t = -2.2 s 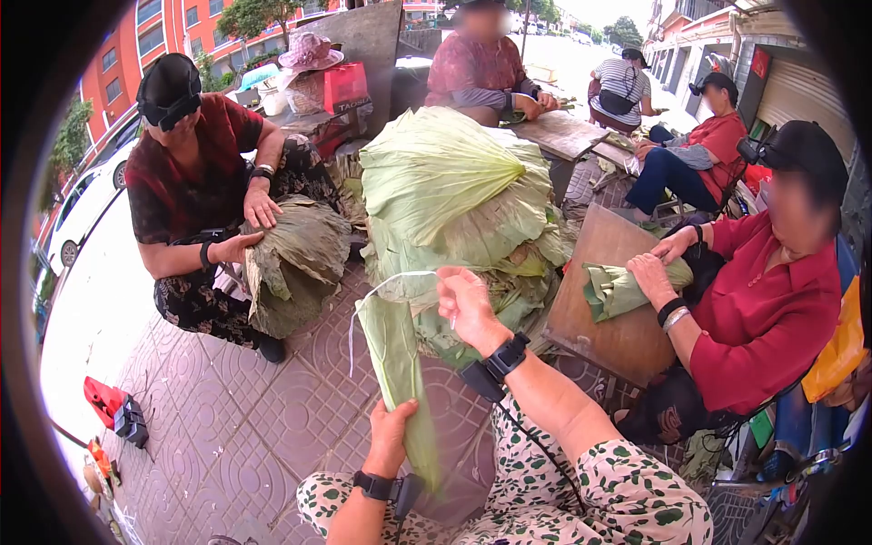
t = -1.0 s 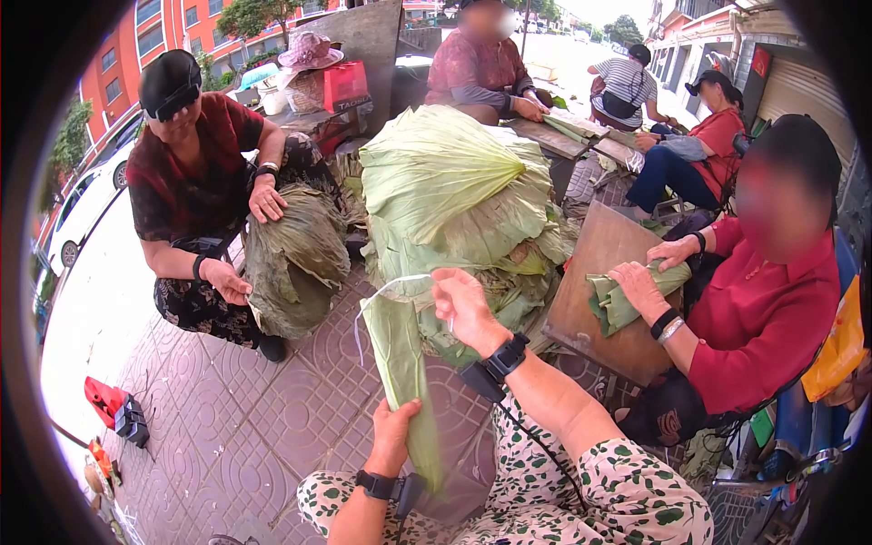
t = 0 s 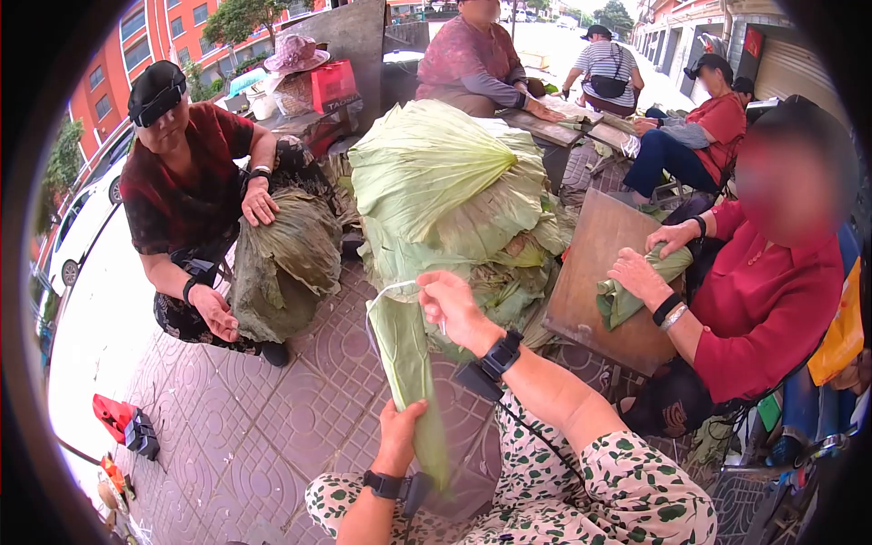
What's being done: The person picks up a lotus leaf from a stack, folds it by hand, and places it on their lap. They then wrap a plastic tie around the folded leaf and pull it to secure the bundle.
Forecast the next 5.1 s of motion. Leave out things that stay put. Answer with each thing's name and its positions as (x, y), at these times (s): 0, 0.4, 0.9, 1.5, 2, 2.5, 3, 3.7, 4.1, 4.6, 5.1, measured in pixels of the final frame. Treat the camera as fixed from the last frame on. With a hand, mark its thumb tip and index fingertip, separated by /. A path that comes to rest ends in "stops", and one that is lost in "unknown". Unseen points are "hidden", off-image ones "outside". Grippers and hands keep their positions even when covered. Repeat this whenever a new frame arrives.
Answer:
bundle of green and brown lotus leaves: (409, 381) (408, 381) (408, 382) (411, 381) (382, 381) (353, 377) (341, 376) (374, 359) (378, 341) (370, 346) (378, 336)
white plastic tie: (396, 285) (394, 288) (393, 289) (393, 287) (379, 287) (370, 309) (527, 407) hidden hidden hidden hidden
left hand: (424, 402)/(418, 393) (422, 403)/(417, 393) (423, 403)/(417, 392) (424, 402)/(418, 392) (396, 393)/(388, 384) (363, 379)/(357, 373) (357, 384)/(352, 376) (376, 360)/(389, 349) (389, 361)/(399, 343) (391, 360)/(386, 345) (390, 370)/(391, 347)
right hand: (426, 289)/(420, 280) (424, 292)/(418, 284) (423, 293)/(417, 285) (422, 293)/(416, 285) (442, 273)/(438, 266) (472, 282)/(464, 276) (559, 405)/(555, 401) (437, 391)/(427, 375) (433, 394)/(412, 384) (437, 366)/(423, 348) (442, 351)/(421, 346)

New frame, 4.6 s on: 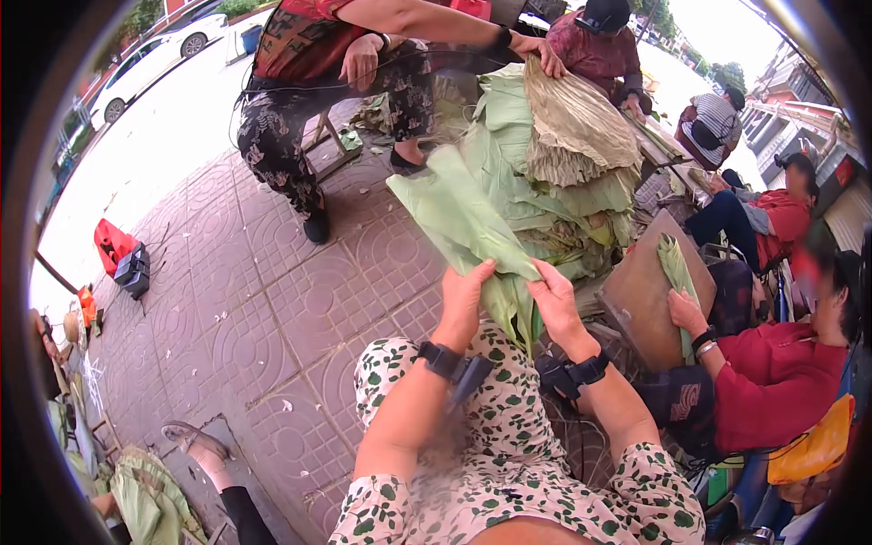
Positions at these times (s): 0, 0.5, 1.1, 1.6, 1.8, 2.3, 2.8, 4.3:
bundle of green and brown lotus leaves: (473, 238) (489, 232) (510, 249) (498, 245) (508, 245) (487, 212) (524, 248) (503, 221)
left hand: (491, 258)/(482, 246) (498, 263)/(497, 246) (524, 285)/(480, 250) (532, 287)/(522, 268) (505, 270)/(510, 265) (522, 289)/(513, 273) (497, 277)/(489, 257) (514, 301)/(519, 283)
right hand: (530, 279)/(521, 260) (539, 269)/(516, 259) (534, 262)/(522, 260) (551, 263)/(528, 255) (582, 264)/(552, 255) (523, 276)/(525, 256) (572, 277)/(565, 266) (508, 290)/(510, 257)

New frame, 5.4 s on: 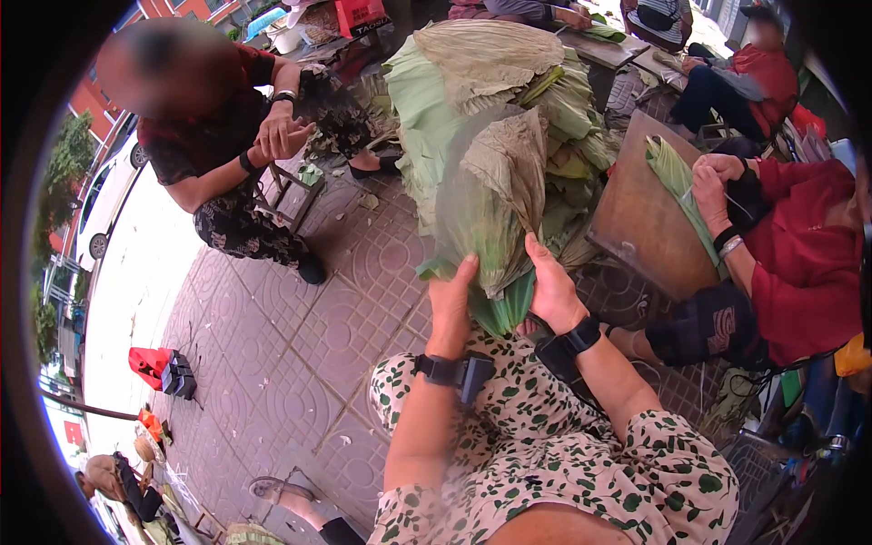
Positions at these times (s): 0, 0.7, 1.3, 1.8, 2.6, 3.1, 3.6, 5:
bundle of green and brown lotus leaves: (490, 211) (456, 158) (766, 104) (470, 50) (481, 41) (472, 15) (489, 51) (489, 51)
left hand: (471, 259)/(460, 250) (411, 273)/(430, 275) (429, 282)/(441, 283) (442, 274)/(445, 269) (464, 281)/(467, 272) (459, 278)/(461, 268) (479, 290)/(477, 277) (492, 410)/(491, 405)
right hand: (531, 236)/(502, 234) (532, 167)/(517, 140) (758, 85)/(745, 78) (500, 85)/(487, 64) (505, 71)/(505, 49) (492, 19)/(485, 24) (462, 138)/(457, 117) (589, 413)/(585, 406)

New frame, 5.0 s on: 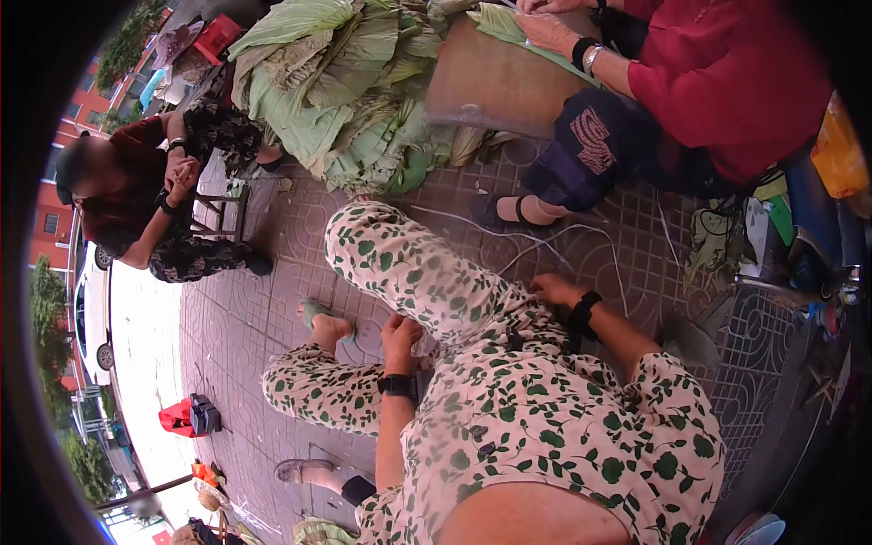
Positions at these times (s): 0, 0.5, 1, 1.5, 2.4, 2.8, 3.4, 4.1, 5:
white plastic tie: (525, 237) (514, 237) (497, 227) (364, 238) (307, 306) (321, 306) (294, 334) (306, 325) (315, 226)
left hand: (410, 317)/(411, 312) (396, 333)/(394, 325) (386, 330)/(382, 322) (347, 318)/(345, 304) (266, 314)/(274, 291) (252, 326)/(256, 300) (260, 326)/(266, 305) (263, 321)/(270, 305) (274, 312)/(288, 309)
right hand: (533, 294)/(529, 288) (540, 242)/(536, 228) (517, 246)/(519, 248) (383, 269)/(385, 266) (415, 287)/(417, 294) (442, 252)/(444, 259) (417, 235)/(406, 212) (348, 303)/(354, 315) (355, 238)/(359, 235)

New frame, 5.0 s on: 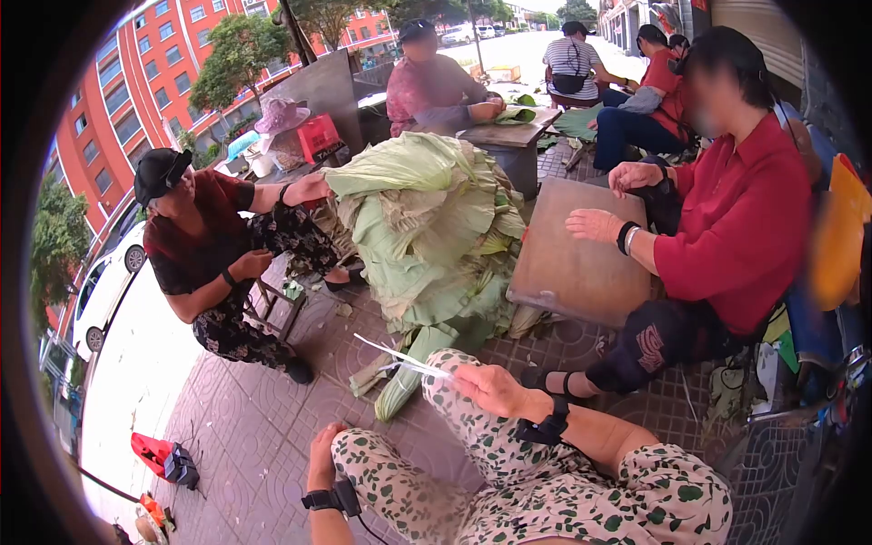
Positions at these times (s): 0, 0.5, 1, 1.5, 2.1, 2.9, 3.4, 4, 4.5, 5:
white plastic tie: (420, 367) (417, 384) (406, 392) (405, 389) (398, 392) (396, 395) (399, 395) (403, 392) (407, 388) (411, 381)
left hand: (336, 424)/(348, 426) (359, 457)/(343, 440) (394, 483)/(393, 475) (400, 471)/(398, 465) (404, 465)/(394, 449) (413, 474)/(382, 478) (403, 465)/(399, 459) (412, 475)/(391, 486) (435, 462)/(430, 462) (434, 458)/(430, 459)
right hand: (455, 385)/(456, 384) (449, 400)/(450, 397) (441, 409)/(443, 405) (443, 409)/(444, 403) (435, 411)/(436, 405) (431, 410)/(432, 406) (433, 408)/(434, 404) (438, 407)/(438, 404) (443, 401)/(440, 398) (442, 398)/(443, 394)

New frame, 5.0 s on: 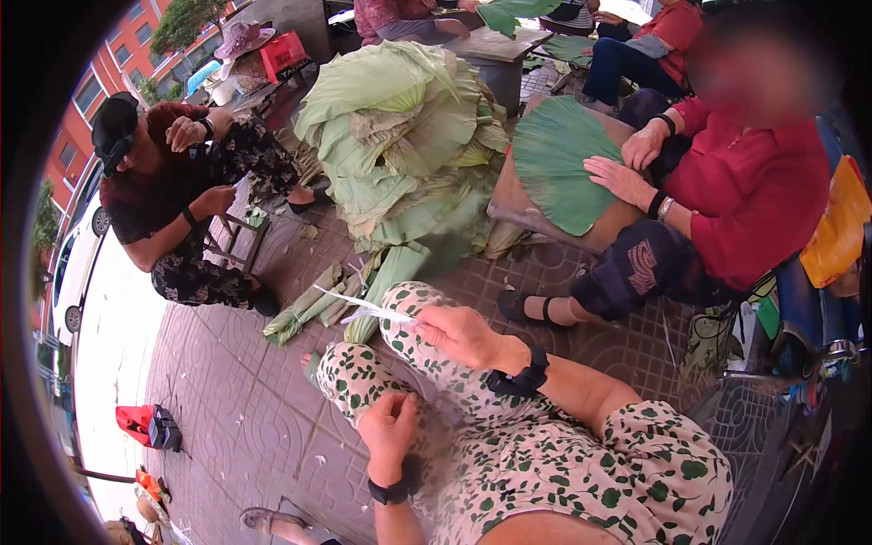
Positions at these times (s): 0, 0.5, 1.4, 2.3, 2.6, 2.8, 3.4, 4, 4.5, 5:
white plastic tie: (381, 312) (386, 309) (390, 310) (391, 308) (398, 303) (409, 296) (416, 290) stops
left hand: (411, 398)/(406, 399) (407, 398)/(403, 401) (406, 398)/(403, 404) (404, 399)/(401, 402) (380, 422)/(379, 425) (364, 450)/(367, 455) (335, 431)/(346, 422) (373, 423)/(385, 413) stops
right hand: (419, 332)/(419, 326) (423, 331)/(425, 326) (423, 330)/(424, 325) (426, 329)/(424, 325) (432, 324)/(434, 322) (444, 318)/(446, 318) (450, 314)/(446, 310) stops

